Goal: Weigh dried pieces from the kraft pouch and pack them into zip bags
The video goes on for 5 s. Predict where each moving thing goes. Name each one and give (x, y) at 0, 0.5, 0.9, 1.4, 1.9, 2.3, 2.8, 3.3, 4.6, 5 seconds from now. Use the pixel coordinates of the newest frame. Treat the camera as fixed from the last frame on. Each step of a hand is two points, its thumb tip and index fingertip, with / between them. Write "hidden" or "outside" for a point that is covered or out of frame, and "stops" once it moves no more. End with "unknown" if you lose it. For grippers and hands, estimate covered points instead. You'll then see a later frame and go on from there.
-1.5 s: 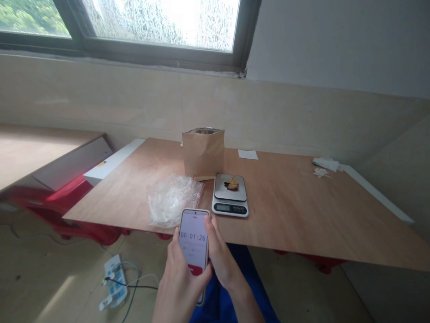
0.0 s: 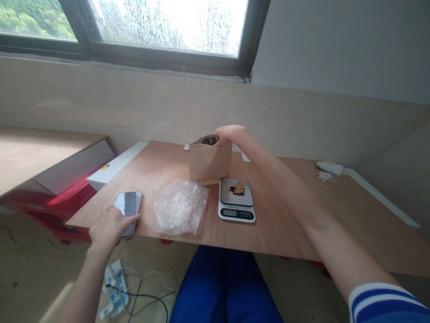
pale tan dried pieces: hidden hidden (217, 129) (229, 192) stops
right hand: (212, 146)/(217, 144) (210, 145)/(217, 146) (215, 132)/(221, 132) (228, 195)/(233, 187) (240, 190)/(233, 185) (259, 202)/(260, 192) (270, 203)/(266, 200) (270, 203)/(267, 200) (251, 203)/(246, 197) (248, 205)/(248, 202)

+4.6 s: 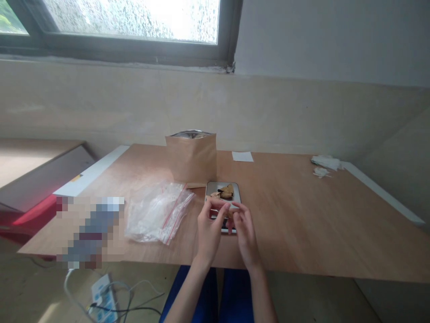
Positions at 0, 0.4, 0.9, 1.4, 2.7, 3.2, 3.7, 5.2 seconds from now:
clear zip bag with red seal: hidden hidden hidden hidden (168, 207) (211, 206) (209, 208) (208, 204)
pale tan dried pieces: (214, 196) (214, 196) (214, 196) (214, 196) (214, 196) hidden hidden (233, 206)
dark dried piece: (227, 214) (236, 211) (241, 210) (230, 207) (232, 208) (232, 208) (232, 208) hidden
left hand: (228, 205)/(227, 208) (167, 206)/(144, 201) unknown
right hand: (236, 214)/(232, 205) (234, 215)/(235, 210) (239, 217)/(244, 209) (235, 214)/(234, 207) (243, 218)/(237, 214) (216, 224)/(216, 216) (230, 222)/(229, 212) (240, 209)/(240, 203)

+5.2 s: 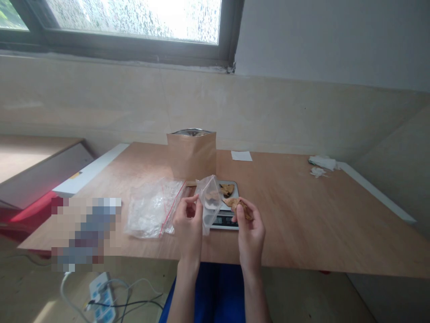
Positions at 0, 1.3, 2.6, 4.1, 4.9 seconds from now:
clear zip bag with red seal: (208, 201) (197, 199) (197, 205) (199, 209) hidden
golden-brown dried piece: (227, 190) (227, 190) (227, 190) (236, 182) (201, 206)
pale tan dried pieces: (232, 203) (196, 216) hidden (197, 213) hidden
left hand: (200, 200)/(199, 199) (187, 199)/(184, 200) (194, 201)/(191, 203) (188, 203)/(183, 204) unknown
right hand: (239, 206)/(239, 200) (215, 204)/(208, 196) (199, 200)/(195, 197) (238, 178)/(238, 179) (204, 201)/(205, 203)

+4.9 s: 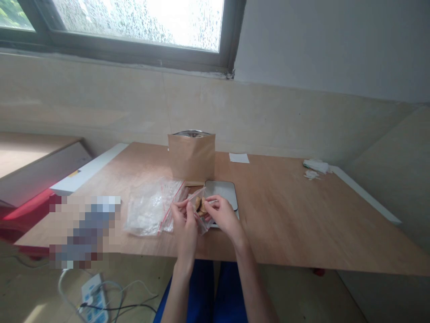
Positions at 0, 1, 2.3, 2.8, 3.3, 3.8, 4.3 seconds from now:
clear zip bag with red seal: hidden (199, 201) (219, 223) (221, 226) stops
right hand: (202, 200)/(203, 202) (207, 226)/(213, 204) (246, 213)/(239, 214) (252, 214)/(240, 218) (247, 215)/(239, 218) (241, 218)/(237, 217) (238, 220)/(235, 218)

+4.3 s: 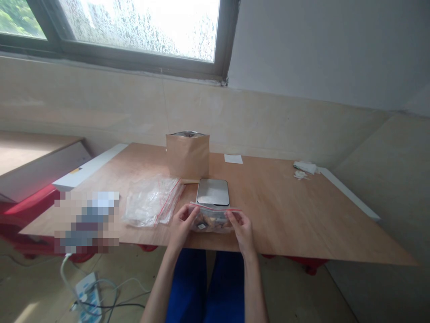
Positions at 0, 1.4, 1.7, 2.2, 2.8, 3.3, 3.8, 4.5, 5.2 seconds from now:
clear zip bag with red seal: (212, 219) (213, 222) (213, 224) (213, 223) (213, 224) (211, 225) (209, 224) (260, 213) (259, 190)
left hand: (198, 208)/(199, 211) (202, 213)/(203, 213) (205, 215)/(206, 215) (206, 214)/(206, 214) (210, 215)/(211, 217) (210, 216)/(211, 216) (192, 206)/(203, 218) (176, 199)/(176, 193) (182, 177)/(174, 170)
right hand: (228, 212)/(226, 211) (223, 215)/(222, 214) (219, 218)/(218, 216) (219, 217)/(219, 218) (215, 216)/(215, 217) (214, 215)/(212, 217) (228, 207)/(220, 213) (282, 195)/(280, 200) (248, 187)/(256, 182)

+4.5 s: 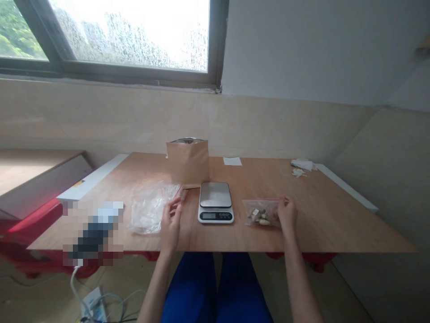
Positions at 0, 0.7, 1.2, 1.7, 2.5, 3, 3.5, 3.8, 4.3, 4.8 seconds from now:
kraft paper pouch: (189, 162) (188, 162) (186, 172) (189, 182) (190, 185) stops
clear zip bag with red seal: (262, 213) (259, 190) stops
pale dried pieces with dark skin: hidden hidden hidden hidden hidden hidden hidden (190, 200) (224, 192) (218, 195)
left hand: (180, 205)/(180, 199) (183, 183)/(176, 177) (180, 186)/(177, 183) (180, 184)/(177, 180) (178, 186)/(178, 180) (174, 184)/(178, 180) stops
right hand: (282, 194)/(280, 199) (249, 189)/(255, 183) (193, 189)/(189, 179) (194, 194)/(189, 191) (185, 191)/(186, 184) (192, 190)/(185, 183) unknown

